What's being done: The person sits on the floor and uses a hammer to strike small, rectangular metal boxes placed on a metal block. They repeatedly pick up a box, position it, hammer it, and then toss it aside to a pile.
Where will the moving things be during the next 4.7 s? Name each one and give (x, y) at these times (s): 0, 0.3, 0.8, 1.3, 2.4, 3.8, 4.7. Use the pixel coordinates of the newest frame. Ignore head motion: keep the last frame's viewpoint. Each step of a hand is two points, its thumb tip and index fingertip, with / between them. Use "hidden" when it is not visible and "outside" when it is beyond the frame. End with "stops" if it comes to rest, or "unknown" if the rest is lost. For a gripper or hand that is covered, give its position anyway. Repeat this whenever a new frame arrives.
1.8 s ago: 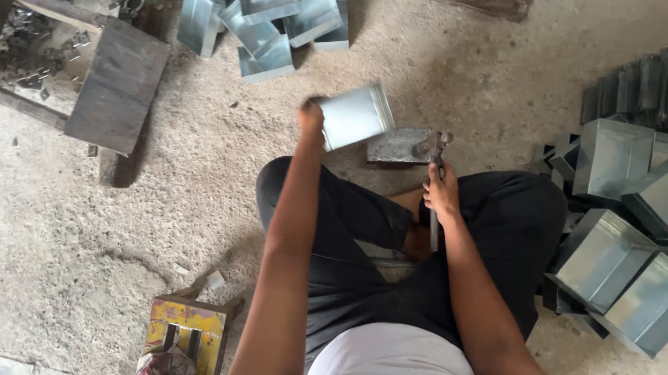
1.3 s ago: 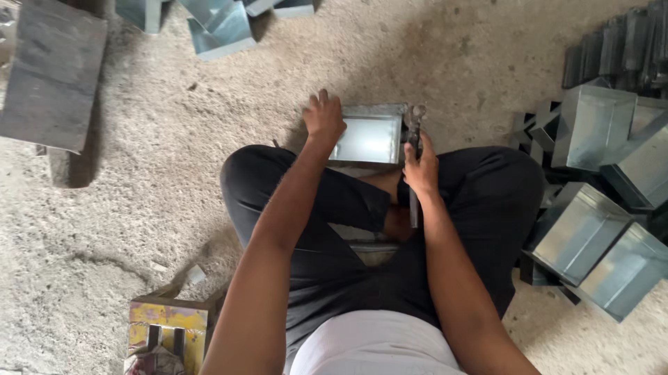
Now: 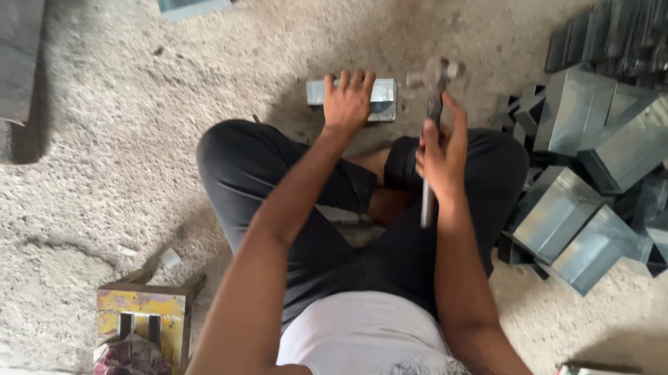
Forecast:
ball-peen hammer: (433, 117) (421, 125) (389, 109) (409, 112) (427, 128) (426, 129) (371, 131)
rectangular sheet-metal box: (351, 92) (398, 92) (394, 78) (371, 92) (352, 78) (361, 99) (396, 70)
left hand: (364, 85)/(368, 71) (373, 109)/(365, 87) (377, 104)/(373, 84) (372, 93)/(373, 70) (378, 86)/(367, 65) (385, 81)/(375, 93) (359, 77)/(370, 94)
right hand: (426, 124)/(442, 98) (415, 142)/(434, 111) (388, 123)/(397, 92) (401, 111)/(409, 83) (419, 127)/(429, 111) (420, 132)/(431, 110) (380, 146)/(385, 126)

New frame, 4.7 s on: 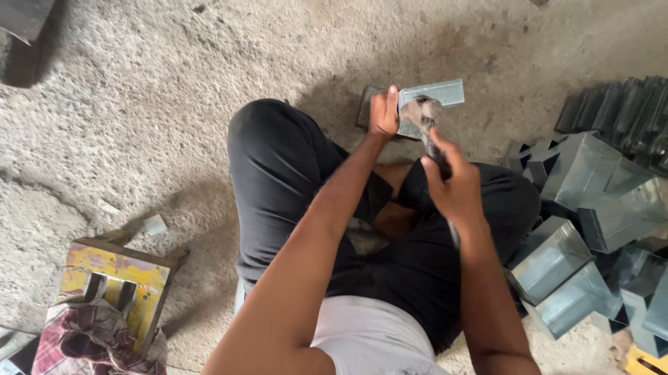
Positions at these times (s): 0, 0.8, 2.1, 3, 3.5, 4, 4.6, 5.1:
ball-peen hammer: (432, 146) (444, 173) (444, 151) (475, 139) (464, 144) (478, 144) (451, 132) (445, 153)
rectangular sheet-metal box: (430, 96) (366, 92) (380, 133) (381, 116) (387, 107) (423, 100) (412, 94) (375, 109)
left hand: (396, 93)/(397, 111) (392, 123)/(392, 96) (382, 112)/(401, 105) (398, 111)/(403, 99) (402, 105)/(407, 96) (394, 118)/(391, 99) (387, 110)/(378, 91) (390, 141)/(398, 119)
right hand: (436, 161)/(449, 144) (438, 172)/(449, 156) (436, 157)/(446, 141) (470, 139)/(483, 118) (455, 157)/(472, 133) (456, 154)/(494, 122) (441, 148)/(459, 119) (434, 161)/(456, 142)

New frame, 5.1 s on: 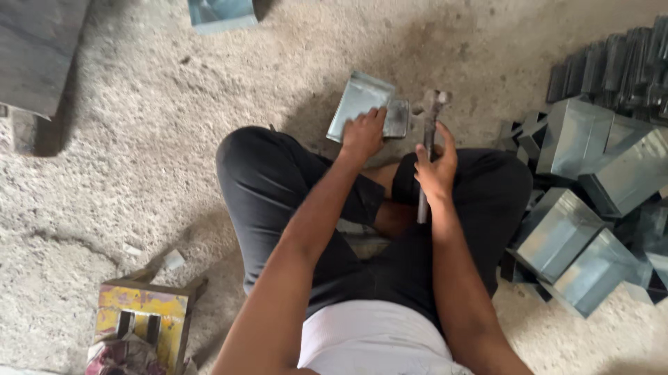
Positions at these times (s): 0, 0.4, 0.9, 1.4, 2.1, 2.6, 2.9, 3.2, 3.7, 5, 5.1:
ball-peen hammer: (429, 138) (468, 131) (457, 148) (426, 168) (456, 161) (433, 173) (439, 142) (406, 148) (431, 182) (408, 164) (416, 161)
rectangular sheet-metal box: (360, 107) (369, 116) (368, 116) (375, 116) (401, 101) (390, 107) (358, 110) (351, 120) hidden hidden hidden
rectangular sheet-metal box: (625, 171) (625, 171) (625, 171) (625, 171) (625, 171) (625, 171) (625, 171) (625, 171) hidden (361, 154) (359, 143)
left hand: (380, 136)/(384, 113) (377, 98)/(359, 87) (379, 100)/(367, 104) (383, 96)/(369, 109) (364, 98)/(368, 113) (385, 103)/(376, 103) (377, 119)/(371, 118) (332, 120)/(324, 104) (320, 106)/(324, 78) (347, 128)/(355, 118) (344, 123)/(353, 107)
right hand: (419, 148)/(438, 125) (447, 152)/(483, 126) (445, 158)/(476, 132) (414, 170)/(435, 148) (432, 182)/(459, 163) (426, 181)/(439, 158) (422, 146)/(448, 129) (395, 157)/(404, 140) (442, 172)/(450, 157) (402, 161)/(405, 146) (405, 165)/(417, 139)

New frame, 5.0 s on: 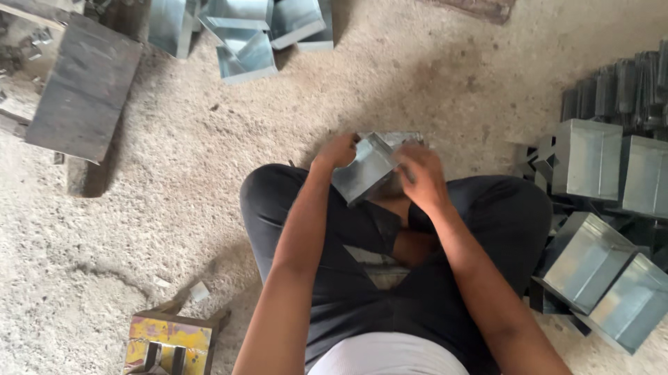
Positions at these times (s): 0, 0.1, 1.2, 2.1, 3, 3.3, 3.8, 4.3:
ball-peen hammer: (409, 175) (419, 174) (412, 164) (422, 162) (430, 171) (434, 176) (539, 147) (461, 129)
rectangular sheet-metal box: (363, 168) (363, 161) (359, 130) (363, 130) (371, 138) (370, 136) (378, 134) (376, 133)
left hand: (353, 152)/(361, 142) (351, 148)/(358, 133) (339, 118)/(339, 92) (338, 121)/(336, 96) (366, 136)/(376, 111) (378, 129)/(386, 118) (386, 133)/(388, 124) (385, 131)/(387, 125)
right hand: (403, 174)/(404, 158) (408, 179)/(417, 154) (405, 177)/(417, 150) (418, 168)/(429, 144) (422, 179)/(436, 160) (425, 181)/(440, 162) (499, 167)/(546, 154) (451, 158)/(469, 131)

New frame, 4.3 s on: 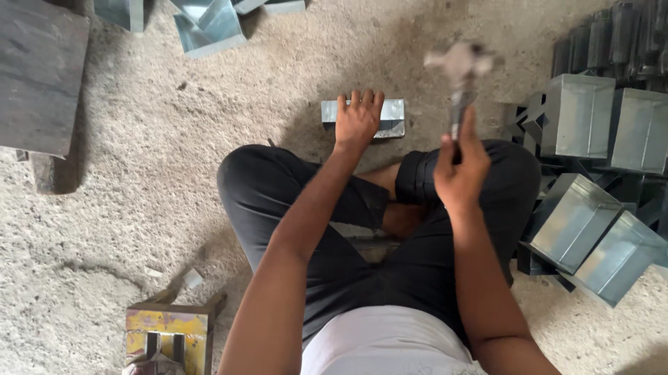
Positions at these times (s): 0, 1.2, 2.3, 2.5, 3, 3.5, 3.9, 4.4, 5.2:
ball-peen hammer: (458, 106) (393, 128) (474, 118) (494, 118) (456, 115) (425, 121) (420, 151) (437, 137) (540, 197)
rectangular sheet-metal box: (362, 111) (409, 95) (361, 111) (364, 110) (358, 111) (358, 111) (348, 103) (357, 109) (391, 72)
left hand: (373, 104)/(375, 97) (386, 118)/(378, 98) (372, 105)/(376, 86) (369, 104)/(374, 92) (366, 104)/(370, 95) (367, 102)/(368, 94) (379, 110)/(368, 100) (382, 91)/(366, 105) (357, 87)/(363, 97)
right hand: (447, 139)/(468, 109) (391, 152)/(396, 118) (464, 165)/(492, 127) (458, 158)/(495, 132) (447, 143)/(467, 116) (420, 143)/(430, 117) (414, 164)/(424, 139) (429, 162)/(445, 138) (471, 214)/(510, 195)

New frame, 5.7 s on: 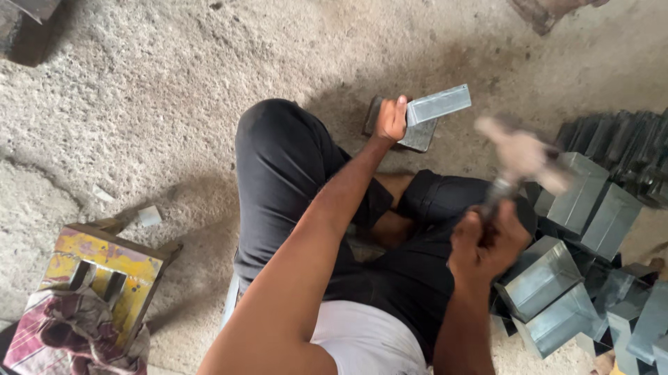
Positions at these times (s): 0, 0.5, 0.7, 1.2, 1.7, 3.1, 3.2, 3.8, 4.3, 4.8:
ball-peen hammer: (503, 187) (479, 172) (438, 175) (481, 155) (458, 149) (452, 166) (457, 161) (446, 150) (436, 155) (436, 150)
rectangular sheet-metal box: (438, 105) (437, 106) (385, 97) (384, 139) (384, 139) (372, 136) (376, 137) (383, 127) (393, 103) (395, 98)
left hand: (404, 98)/(406, 112) (413, 109)/(412, 113) (407, 118)/(408, 111) (411, 153)/(415, 99) (412, 151)/(413, 98) (380, 115)/(399, 96) (380, 115)/(400, 98) (383, 109)/(405, 103) (408, 108)/(422, 92) (411, 102)/(421, 89)
right hand: (474, 213)/(479, 209) (458, 196)/(479, 181) (429, 182)/(441, 172) (463, 183)/(480, 169) (447, 169)/(457, 154) (442, 173)/(459, 160) (447, 176)/(463, 162) (437, 163)/(448, 150) (424, 162)/(439, 151) (424, 154)/(440, 142)

